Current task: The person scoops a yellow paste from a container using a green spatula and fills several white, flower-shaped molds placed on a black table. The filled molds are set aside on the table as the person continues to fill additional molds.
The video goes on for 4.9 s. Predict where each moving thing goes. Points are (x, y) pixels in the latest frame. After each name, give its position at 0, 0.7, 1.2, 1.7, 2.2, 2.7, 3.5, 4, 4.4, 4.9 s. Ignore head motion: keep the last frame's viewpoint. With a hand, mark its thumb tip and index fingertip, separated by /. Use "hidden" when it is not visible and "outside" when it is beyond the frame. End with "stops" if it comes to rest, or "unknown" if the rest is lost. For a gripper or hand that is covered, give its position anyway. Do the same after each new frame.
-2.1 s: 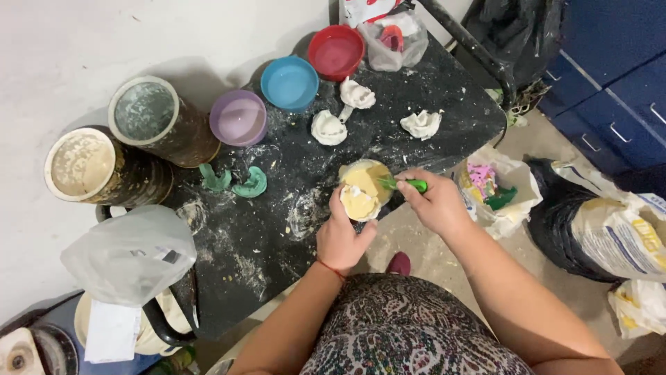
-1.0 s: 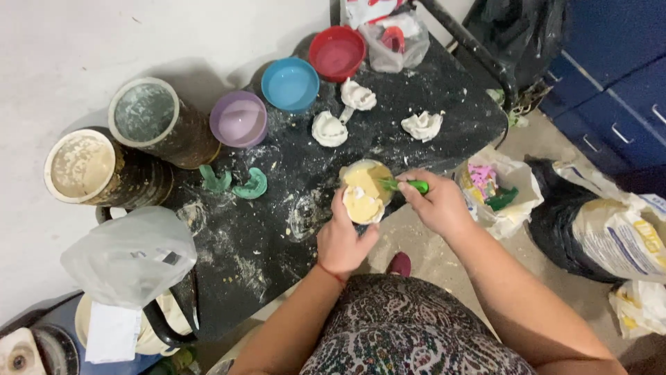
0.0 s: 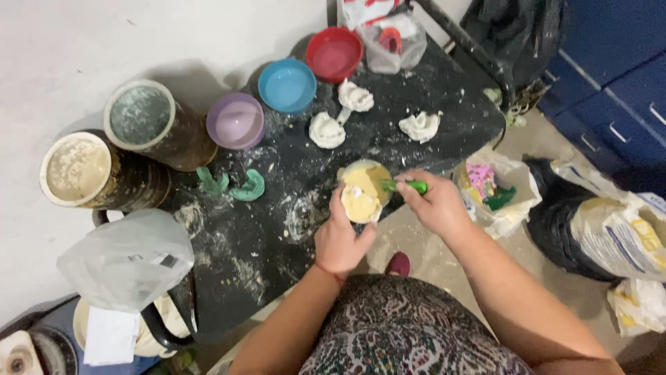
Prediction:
white dental impression mold: (361, 204) (359, 204) (359, 204) (356, 203) (359, 203) (358, 203) (360, 200) (335, 196) (333, 193) (346, 193)
left hand: (372, 224)/(341, 188) (374, 226)/(340, 190) (374, 224)/(339, 187) (373, 223)/(338, 187) (373, 224)/(340, 187) (374, 222)/(342, 187) (375, 222)/(341, 183) (357, 216)/(323, 179) (350, 210)/(324, 181) (360, 213)/(325, 176)
right hand: (399, 187)/(402, 181) (400, 186)/(400, 180) (399, 184)/(401, 177) (400, 185)/(399, 179) (402, 186)/(401, 180) (398, 187)/(398, 178) (401, 184)/(400, 178) (400, 192)/(396, 188) (412, 193)/(408, 188) (444, 177)/(432, 174)

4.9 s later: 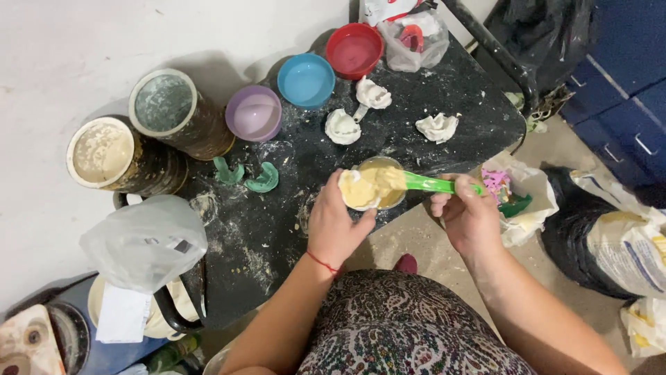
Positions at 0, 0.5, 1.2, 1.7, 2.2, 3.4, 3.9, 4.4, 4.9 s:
green spatula: (427, 183) (425, 204) (444, 207) (457, 201) (436, 200) (414, 182) (408, 203) (435, 188) (440, 204)
white dental impression mold: (359, 190) (377, 191) (382, 194) (382, 195) (386, 196) (339, 184) (345, 191) (374, 187) (382, 188)
left hand: (372, 210)/(339, 171) (392, 219)/(358, 171) (391, 223)/(362, 170) (391, 225)/(363, 171) (395, 226)/(366, 174) (361, 206)/(323, 167) (366, 209)/(341, 178) (387, 213)/(350, 169) (395, 215)/(359, 167)
right hand: (459, 179)/(447, 175) (434, 221)/(431, 209) (472, 218)/(462, 207) (488, 212)/(480, 201) (449, 211)/(444, 199) (428, 189)/(425, 181) (429, 202)/(421, 195) (466, 197)/(475, 192) (453, 220)/(452, 214)

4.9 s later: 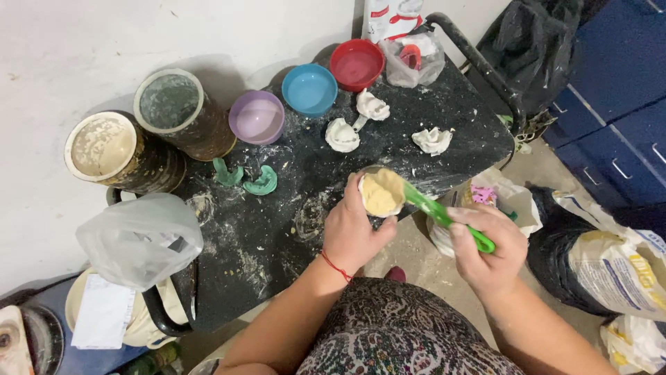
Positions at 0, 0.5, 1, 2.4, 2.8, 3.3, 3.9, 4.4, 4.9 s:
green spatula: (435, 213) (428, 209) (439, 213) (418, 198) (406, 200) stops
white dental impression mold: (381, 195) (381, 197) (379, 196) (366, 188) (399, 122) (424, 106) (416, 108) stops
white dental impression mold: (432, 141) (432, 141) (432, 141) (432, 141) (432, 141) (432, 141) (428, 139) (463, 159) (434, 182)
left hand: (392, 221)/(359, 173) (392, 221)/(361, 173) (387, 222)/(359, 171) (373, 213)/(347, 166) (404, 151)/(386, 103) (431, 124)/(410, 93) (412, 126)/(394, 97) (460, 185)/(454, 151) (435, 223)/(415, 155)
right hand: (448, 226)/(447, 221) (437, 217)/(435, 213) (459, 229)/(454, 223) (433, 199)/(430, 193) (443, 196)/(452, 168) (490, 192)/(493, 174) (431, 159)/(432, 121) (450, 184)/(486, 140) (445, 198)/(447, 167)

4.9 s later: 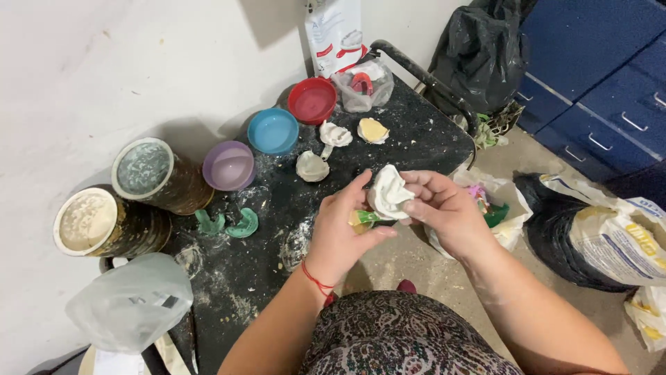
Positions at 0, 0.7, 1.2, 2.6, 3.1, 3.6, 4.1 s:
green spatula: (367, 217) (367, 217) (377, 205) (381, 228) (391, 224) (399, 213) (391, 229)
white dental impression mold: (389, 194) (305, 198) (317, 229) (336, 219) stops
left hand: (397, 231)/(368, 172) (330, 214)/(286, 173) (336, 241)/(309, 219) (355, 237)/(315, 199) (352, 236)/(315, 201) (354, 236)/(317, 198) (357, 236)/(318, 198)
right hand: (406, 206)/(402, 177) (430, 192)/(417, 161) (376, 212)/(373, 202) (387, 238)/(389, 228) (404, 232)/(400, 221) (416, 224)/(409, 209) (405, 235)/(398, 231)

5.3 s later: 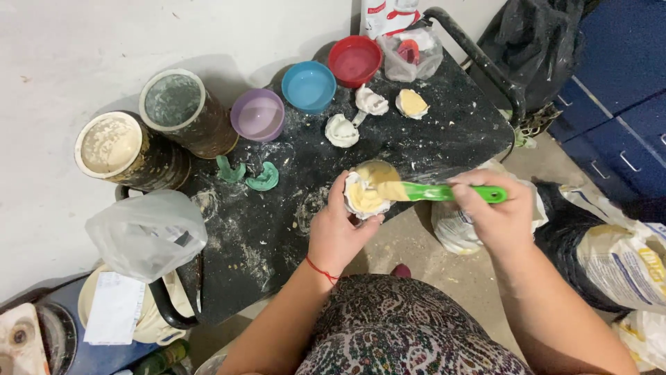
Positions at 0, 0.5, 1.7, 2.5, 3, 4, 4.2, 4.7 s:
green spatula: (437, 193) (417, 177) (408, 179) stops
white dental impression mold: (365, 194) (320, 190) (363, 200) (367, 199) stops
left hand: (381, 219)/(346, 174) (340, 205)/(300, 172) (380, 217)/(347, 181) stops
right hand: (453, 190)/(454, 185) (423, 185)/(424, 177) (403, 178)/(404, 174) (405, 180)/(406, 175) stops

